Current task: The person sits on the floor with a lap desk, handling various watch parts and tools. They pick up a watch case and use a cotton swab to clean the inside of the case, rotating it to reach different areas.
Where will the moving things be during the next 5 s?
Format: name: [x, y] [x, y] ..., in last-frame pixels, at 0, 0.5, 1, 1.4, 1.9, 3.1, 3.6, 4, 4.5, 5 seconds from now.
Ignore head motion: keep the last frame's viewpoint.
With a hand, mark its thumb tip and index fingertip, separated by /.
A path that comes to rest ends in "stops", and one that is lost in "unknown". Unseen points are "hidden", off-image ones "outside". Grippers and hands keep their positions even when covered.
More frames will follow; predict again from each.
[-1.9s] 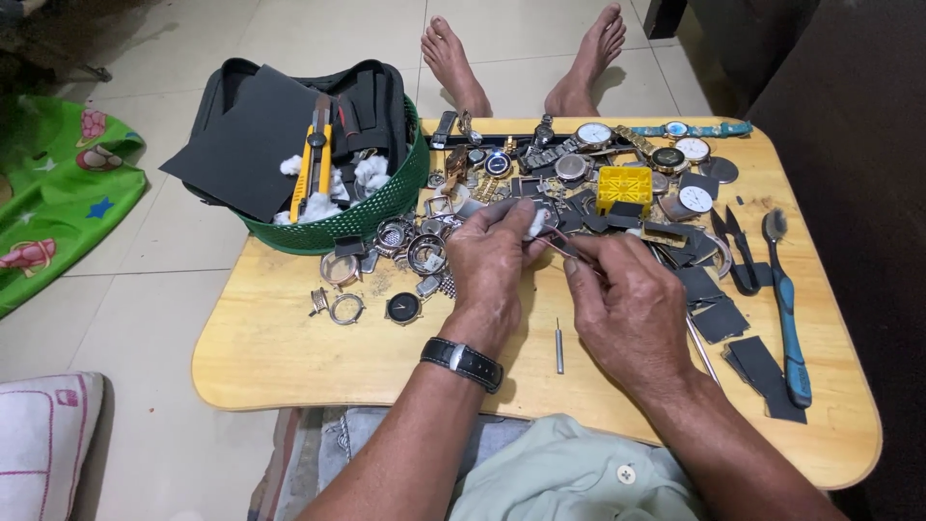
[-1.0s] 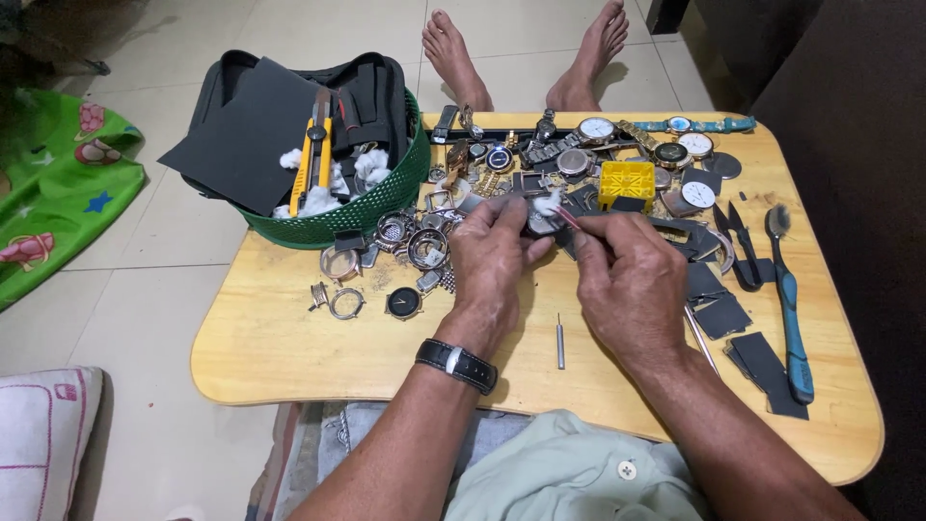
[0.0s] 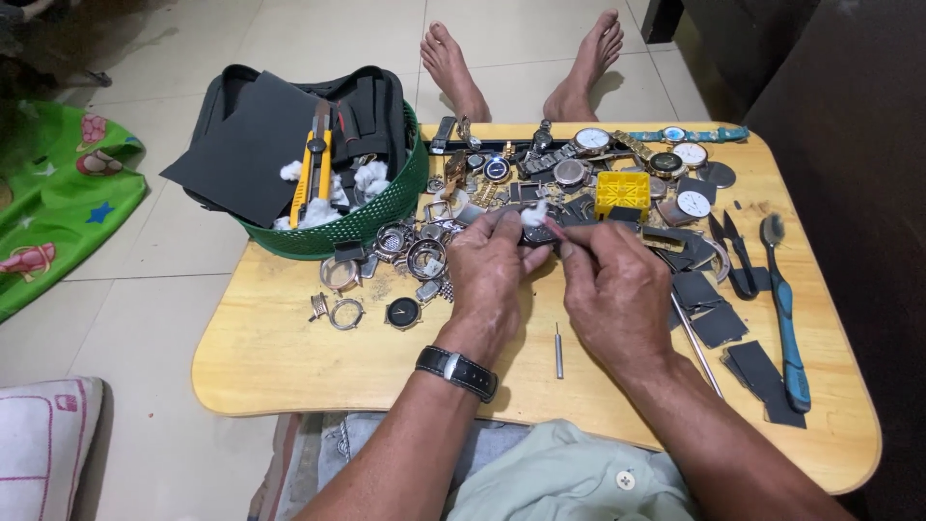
red-handled cotton swab tool: [556, 230] [572, 221] [555, 236] [566, 226] [560, 233] [569, 220] [558, 220] [571, 235] [562, 239] [563, 239]
left hand: [511, 213]/[520, 207] [511, 212]/[520, 209] [519, 213]/[525, 209] [518, 215]/[522, 208] [525, 204]/[513, 203] [521, 224]/[516, 199] [522, 214]/[522, 201] [511, 211]/[510, 201] [535, 214]/[522, 209] [539, 215]/[523, 209]
right hand: [574, 244]/[563, 234] [594, 237]/[584, 226] [569, 250]/[561, 236] [586, 244]/[572, 230] [580, 249]/[574, 230] [586, 235]/[574, 223] [576, 235]/[565, 222] [594, 254]/[583, 242] [579, 257]/[572, 238] [582, 253]/[571, 232]

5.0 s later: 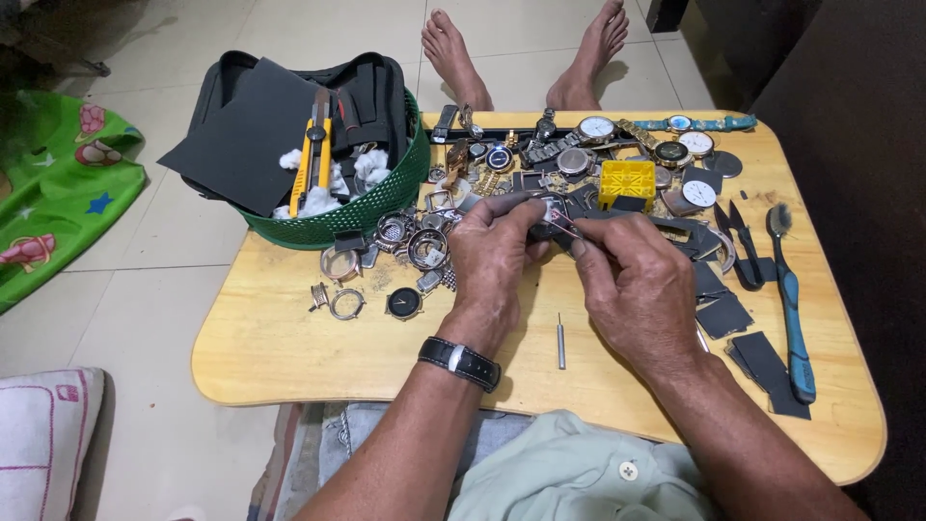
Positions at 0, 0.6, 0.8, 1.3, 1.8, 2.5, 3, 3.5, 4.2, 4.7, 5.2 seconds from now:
red-handled cotton swab tool: [567, 229] [576, 209] [571, 220] [561, 223] [573, 230] [574, 228] [566, 220] [558, 220] [573, 215] [567, 230] [566, 230]
left hand: [543, 204]/[527, 198] [526, 207]/[530, 193] [518, 206]/[523, 192] [521, 202]/[525, 198] [508, 204]/[513, 200] [508, 203]/[514, 203] [524, 205]/[526, 202] [526, 216]/[532, 206] [522, 211]/[528, 197] [528, 199]/[526, 195] [522, 199]/[522, 201]
right hand: [586, 243]/[575, 221] [596, 223]/[584, 209] [597, 239]/[580, 223] [583, 237]/[568, 223] [600, 248]/[586, 236] [595, 245]/[584, 233] [584, 238]/[576, 216] [577, 236]/[567, 221] [593, 233]/[584, 219] [583, 244]/[573, 225] [584, 242]/[570, 231]

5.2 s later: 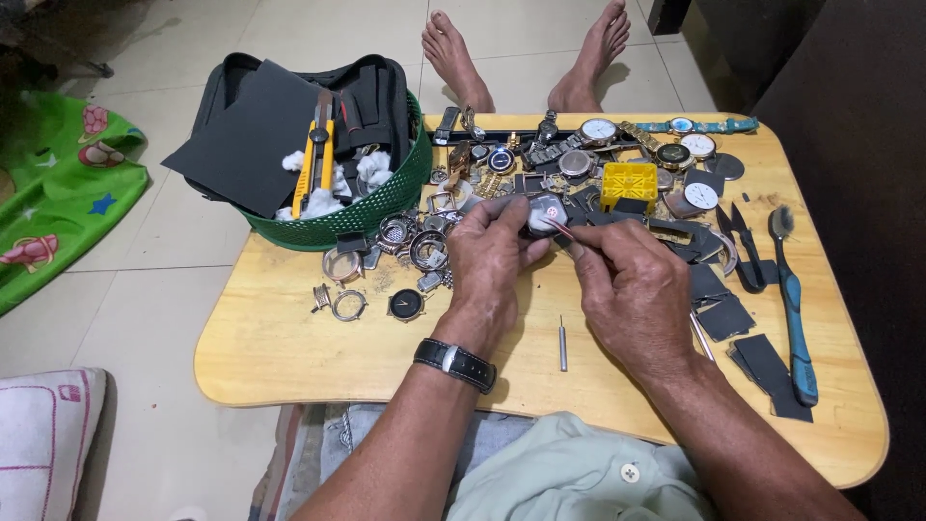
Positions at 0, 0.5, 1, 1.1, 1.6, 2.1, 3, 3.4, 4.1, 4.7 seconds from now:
red-handled cotton swab tool: [566, 232] [564, 231] [564, 227] [564, 221] [575, 227] [572, 227] [580, 221] [569, 232] [569, 223] [585, 215]
right hand: [583, 244]/[570, 233] [578, 242]/[570, 226] [586, 242]/[571, 229] [588, 236]/[574, 224] [597, 243]/[582, 235] [596, 241]/[582, 233] [602, 239]/[587, 228] [594, 251]/[579, 241] [591, 243]/[578, 230] [607, 235]/[594, 220]

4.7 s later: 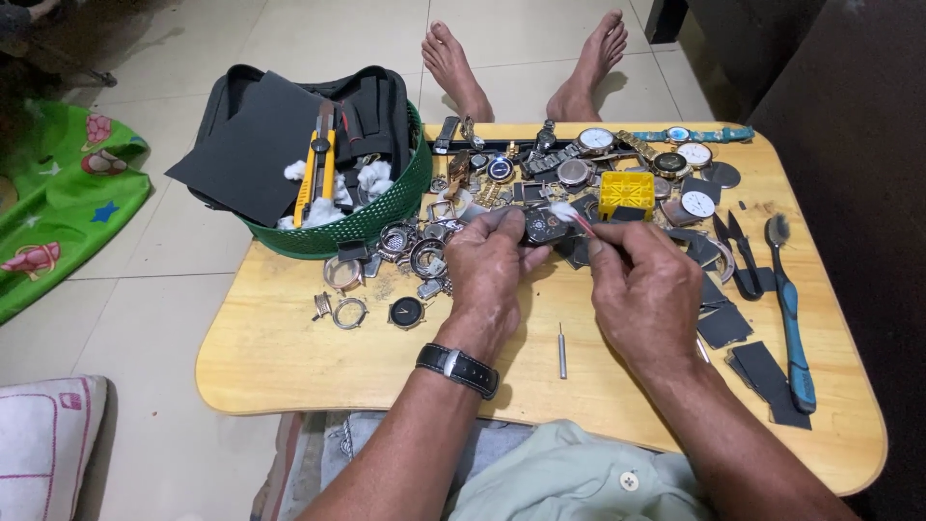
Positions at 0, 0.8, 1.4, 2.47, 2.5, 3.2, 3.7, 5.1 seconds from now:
red-handled cotton swab tool: [584, 226] [571, 224] [577, 241] [566, 237] [560, 242] [588, 234] [580, 224] [567, 249]
right hand: [606, 246]/[593, 230] [591, 241]/[578, 230] [604, 261]/[587, 252] [588, 254]/[572, 242] [584, 258]/[566, 247] [606, 251]/[595, 239] [601, 240]/[588, 228] [591, 266]/[578, 255]

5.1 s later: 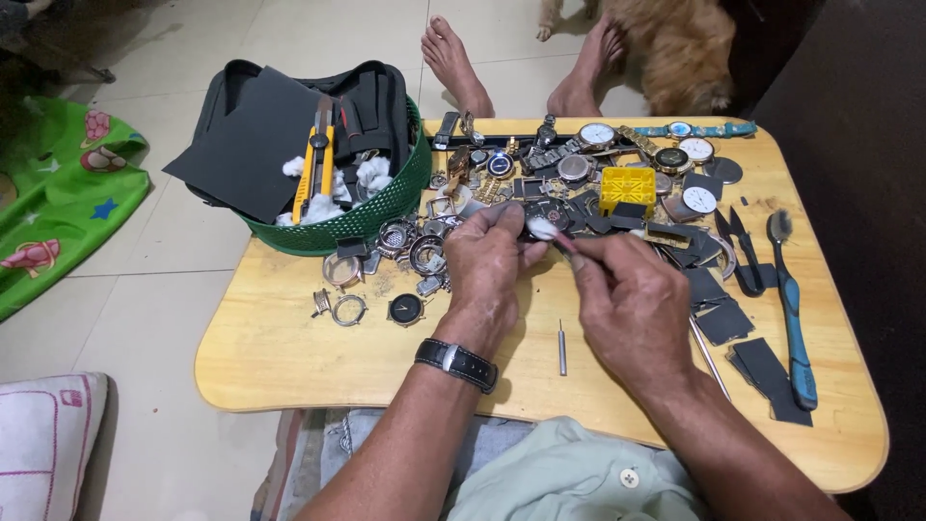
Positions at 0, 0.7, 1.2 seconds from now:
right hand: [590, 261]/[576, 250] [590, 245]/[581, 230] [587, 246]/[577, 233]

